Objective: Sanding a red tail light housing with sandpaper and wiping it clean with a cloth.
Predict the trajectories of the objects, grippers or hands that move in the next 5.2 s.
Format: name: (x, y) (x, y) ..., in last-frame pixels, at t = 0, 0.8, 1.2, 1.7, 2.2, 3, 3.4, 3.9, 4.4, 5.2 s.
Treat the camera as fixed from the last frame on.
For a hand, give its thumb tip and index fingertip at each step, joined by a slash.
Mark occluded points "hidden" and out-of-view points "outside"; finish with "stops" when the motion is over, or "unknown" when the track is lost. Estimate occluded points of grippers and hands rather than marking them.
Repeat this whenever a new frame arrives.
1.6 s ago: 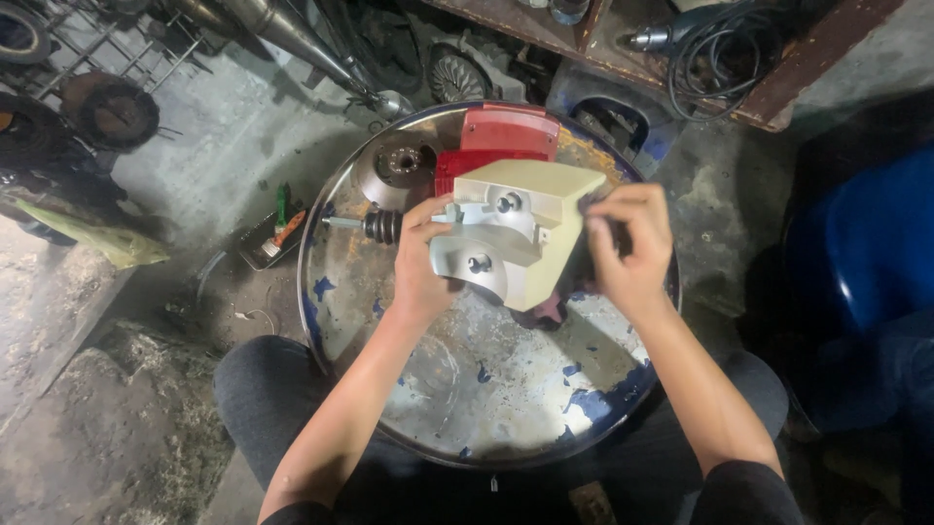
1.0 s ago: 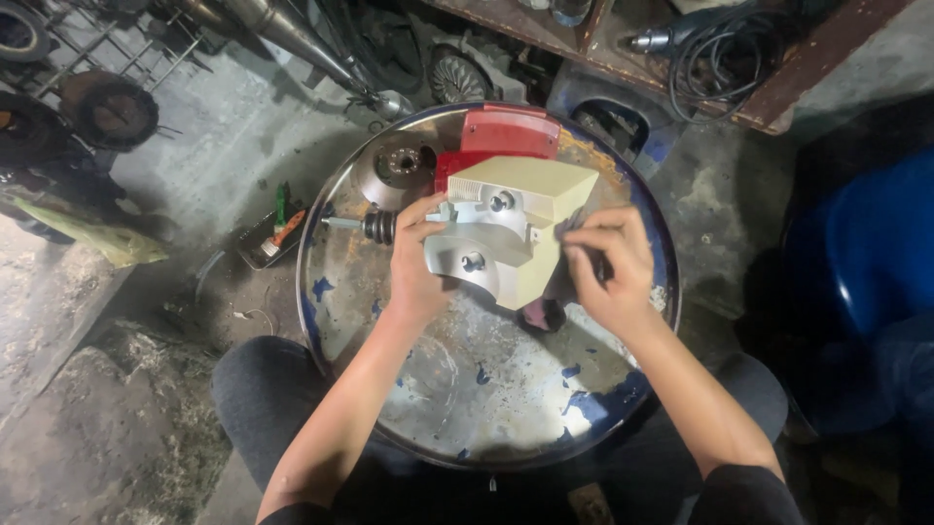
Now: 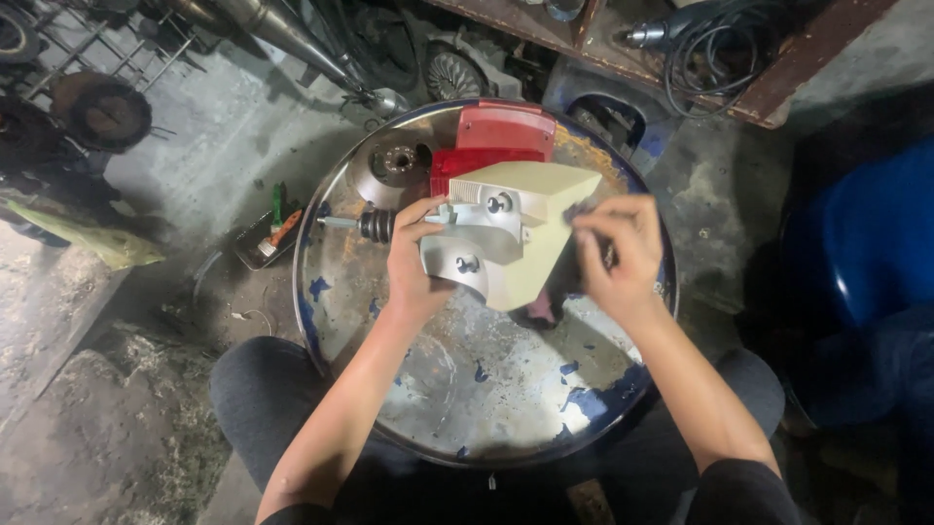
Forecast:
right hand: (581, 226)/(575, 219) (589, 218)/(592, 204) (569, 239)/(568, 224) (576, 215)/(574, 203) (575, 212)/(570, 198) (569, 221)/(558, 213) (570, 228)/(557, 224) (577, 221)/(559, 217) (589, 214)/(575, 203) (571, 234)/(559, 219)

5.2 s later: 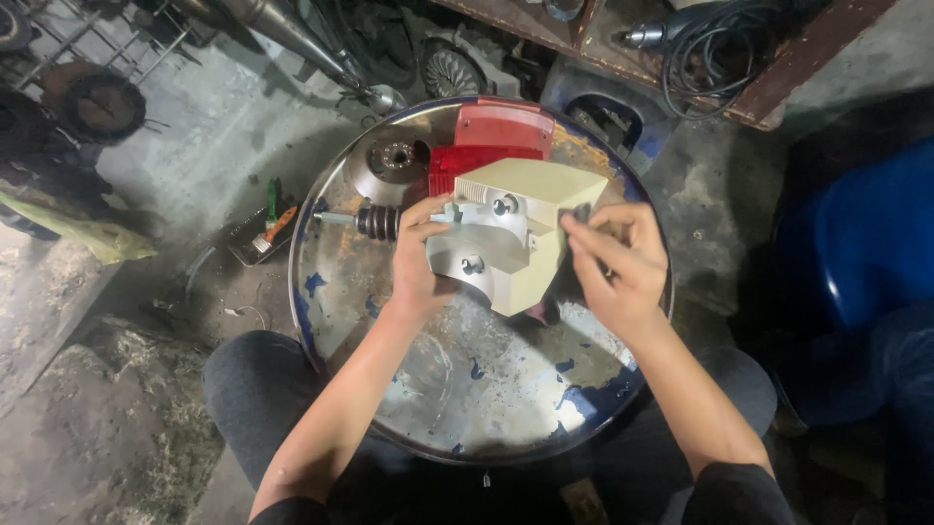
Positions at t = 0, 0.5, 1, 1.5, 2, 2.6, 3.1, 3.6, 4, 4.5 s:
cream and silver tail light housing: (511, 232) (508, 226) (508, 222) (505, 211) (500, 210) (510, 209) (505, 215) (471, 204) (454, 194) (459, 193)
dark maroon cloth: (558, 289) (559, 280) (559, 278) (546, 290) (541, 288) (545, 288) (538, 288) (542, 275) (536, 277) (527, 280)
left hand: (480, 256)/(452, 228) (474, 247)/(448, 225) (475, 242)/(447, 224) (476, 231)/(446, 219) (483, 237)/(448, 218) (499, 249)/(490, 215) (451, 215)/(421, 204) (440, 206)/(407, 192) (427, 217)/(388, 196) (451, 220)/(416, 208)
right hand: (573, 232)/(562, 216) (584, 217)/(572, 202) (582, 220)/(569, 206) (564, 236)/(550, 223) (573, 238)/(569, 213) (554, 236)/(579, 188) (562, 238)/(574, 200) (557, 233)/(552, 200) (551, 239)/(561, 228) (519, 243)/(517, 234)

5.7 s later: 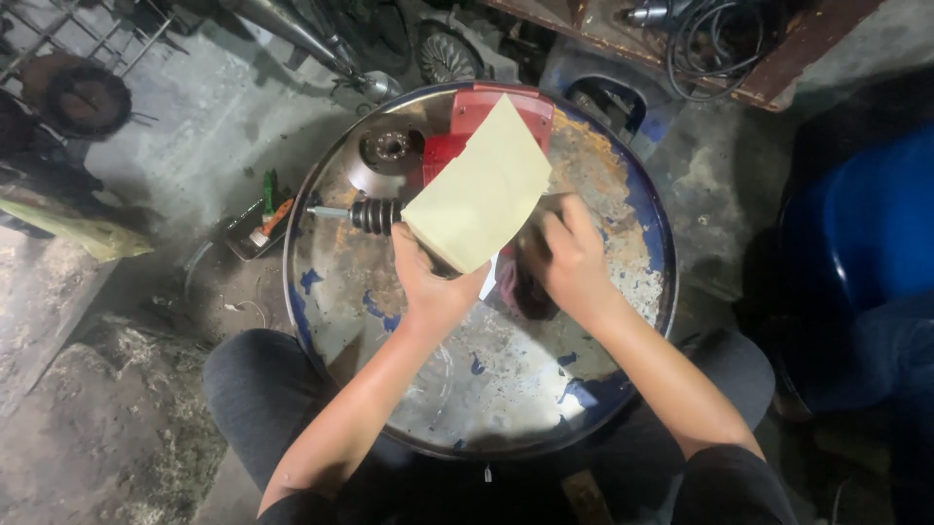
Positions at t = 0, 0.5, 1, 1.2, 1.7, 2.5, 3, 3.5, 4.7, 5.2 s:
cream and silver tail light housing: (477, 190) (480, 192) (467, 186) (475, 189) (469, 189) (474, 192) (467, 192) (467, 187) (457, 183) (454, 180)
dark maroon cloth: (524, 273) (523, 276) (533, 270) (513, 279) (527, 273) (530, 274) (526, 274) (517, 280) (510, 284) (491, 288)
left hand: (494, 248)/(445, 234) (491, 241)/(442, 235) (479, 237)/(423, 225) (492, 241)/(439, 232) (480, 237)/(430, 226) (490, 240)/(436, 243) (482, 242)/(428, 244) (479, 235)/(424, 238) (477, 226)/(425, 230) (472, 225)/(425, 232)
right hand: (522, 221)/(529, 214) (513, 233)/(524, 241) (532, 213)/(530, 207) (496, 245)/(499, 246) (516, 225)/(519, 221) (524, 224)/(524, 215) (513, 233)/(515, 216) (505, 250)/(505, 232) (506, 255)/(495, 241) (483, 285)/(486, 282)

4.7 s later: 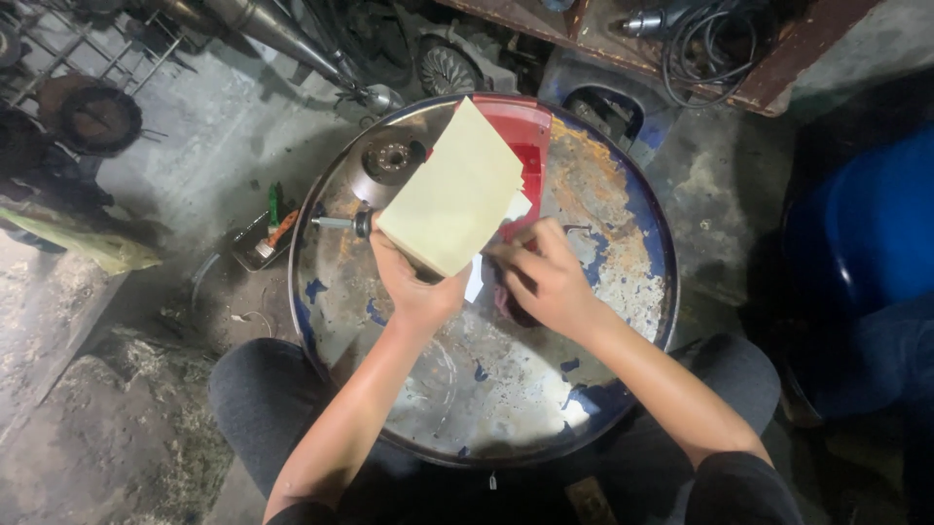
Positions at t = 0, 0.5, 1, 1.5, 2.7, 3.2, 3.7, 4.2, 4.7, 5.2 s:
cream and silver tail light housing: (452, 194) (449, 190) (460, 193) (479, 204) (460, 195) (462, 199) (451, 197) (457, 198) stops
dark maroon cloth: (508, 292) (489, 296) (489, 289) (507, 290) (495, 297) (519, 279) stops
left hand: (473, 235)/(421, 240) (468, 234)/(422, 242) (479, 243)/(421, 209) (488, 257)/(453, 242) (479, 243)/(437, 239) (481, 239)/(436, 242) (469, 239)/(427, 240) (471, 244)/(429, 243) (476, 240)/(437, 242) (479, 248)/(437, 246)
right hand: (503, 263)/(492, 249) (482, 293)/(484, 290) (476, 303)/(483, 296) (486, 274)/(504, 272) (468, 299)/(480, 299) (516, 226)/(530, 229) (528, 235)/(512, 207) (522, 250)/(519, 212) (519, 257)/(503, 229) (529, 248)/(507, 218)

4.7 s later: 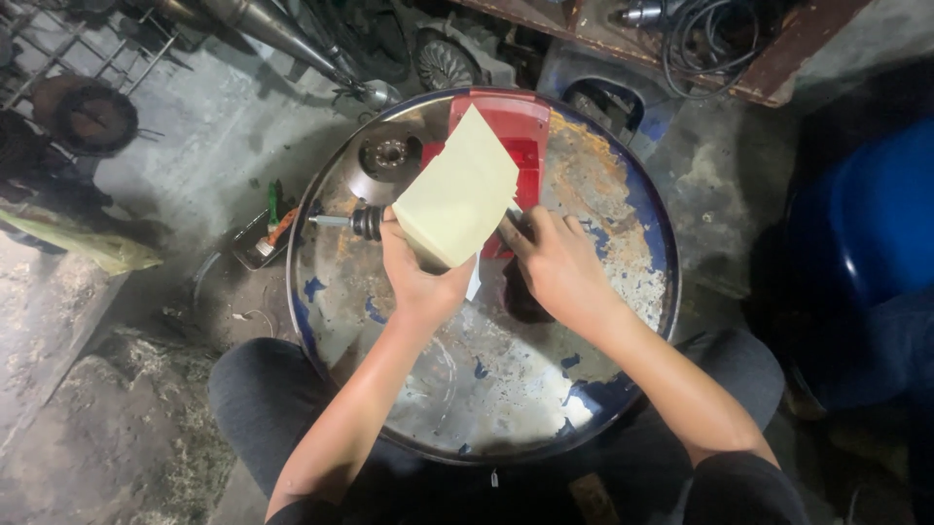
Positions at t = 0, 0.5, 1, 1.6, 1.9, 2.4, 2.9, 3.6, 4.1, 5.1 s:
cream and silver tail light housing: (457, 194) (459, 195) (453, 196) (434, 183) (439, 183) (457, 198) (455, 197) (442, 186) (438, 183) (450, 186)
dark maroon cloth: (521, 283) (522, 277) (520, 277) (526, 271) (531, 269) (522, 279) (519, 279) (535, 267) (537, 271) (532, 261)
left hand: (473, 233)/(433, 236) (476, 241)/(433, 240) (468, 241)/(421, 238) (437, 223)/(393, 209) (447, 225)/(403, 209) (478, 240)/(432, 243) (468, 240)/(426, 242) (451, 228)/(406, 212) (443, 222)/(399, 202) (463, 237)/(414, 236)
right hand: (518, 250)/(501, 222) (528, 241)/(505, 211) (529, 248)/(503, 211) (537, 247)/(507, 213) (541, 230)/(527, 205) (512, 236)/(508, 215) (515, 236)/(511, 224) (533, 240)/(540, 212) (536, 229)/(548, 224) (542, 220)/(539, 212)

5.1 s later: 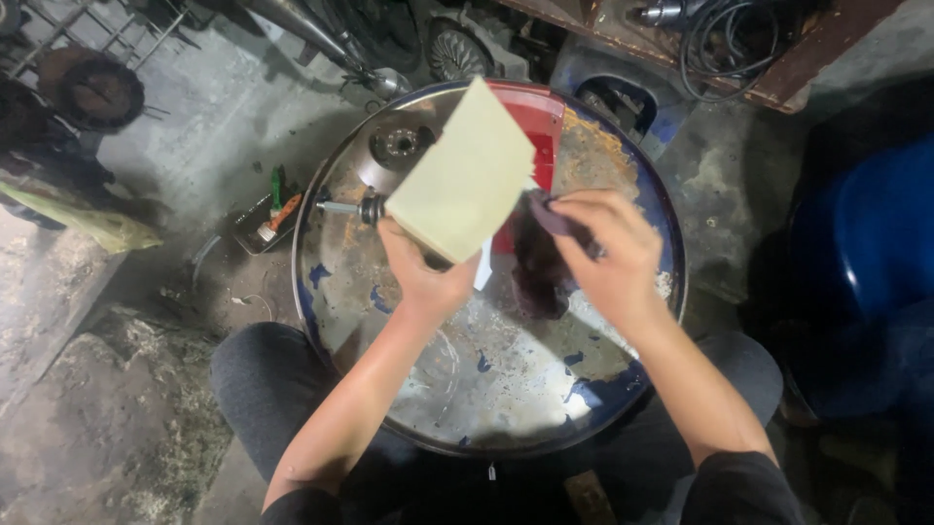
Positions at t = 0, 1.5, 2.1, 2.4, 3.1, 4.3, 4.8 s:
cream and silver tail light housing: (463, 179) (477, 188) (484, 190) (487, 194) (491, 201) (486, 195) (465, 188)
dark maroon cloth: (541, 257) (511, 275) (531, 272) stops
left hand: (473, 230)/(426, 227) (491, 239)/(445, 240) (496, 247)/(448, 232) (495, 250)/(452, 246) (504, 251)/(460, 248) (496, 245)/(455, 246) (483, 232)/(441, 232)
right hand: (553, 217)/(550, 208) (492, 271)/(500, 265) (535, 217)/(546, 214) (518, 241)/(532, 225) (511, 233)/(535, 236) (520, 240)/(537, 234) (501, 245)/(516, 231)

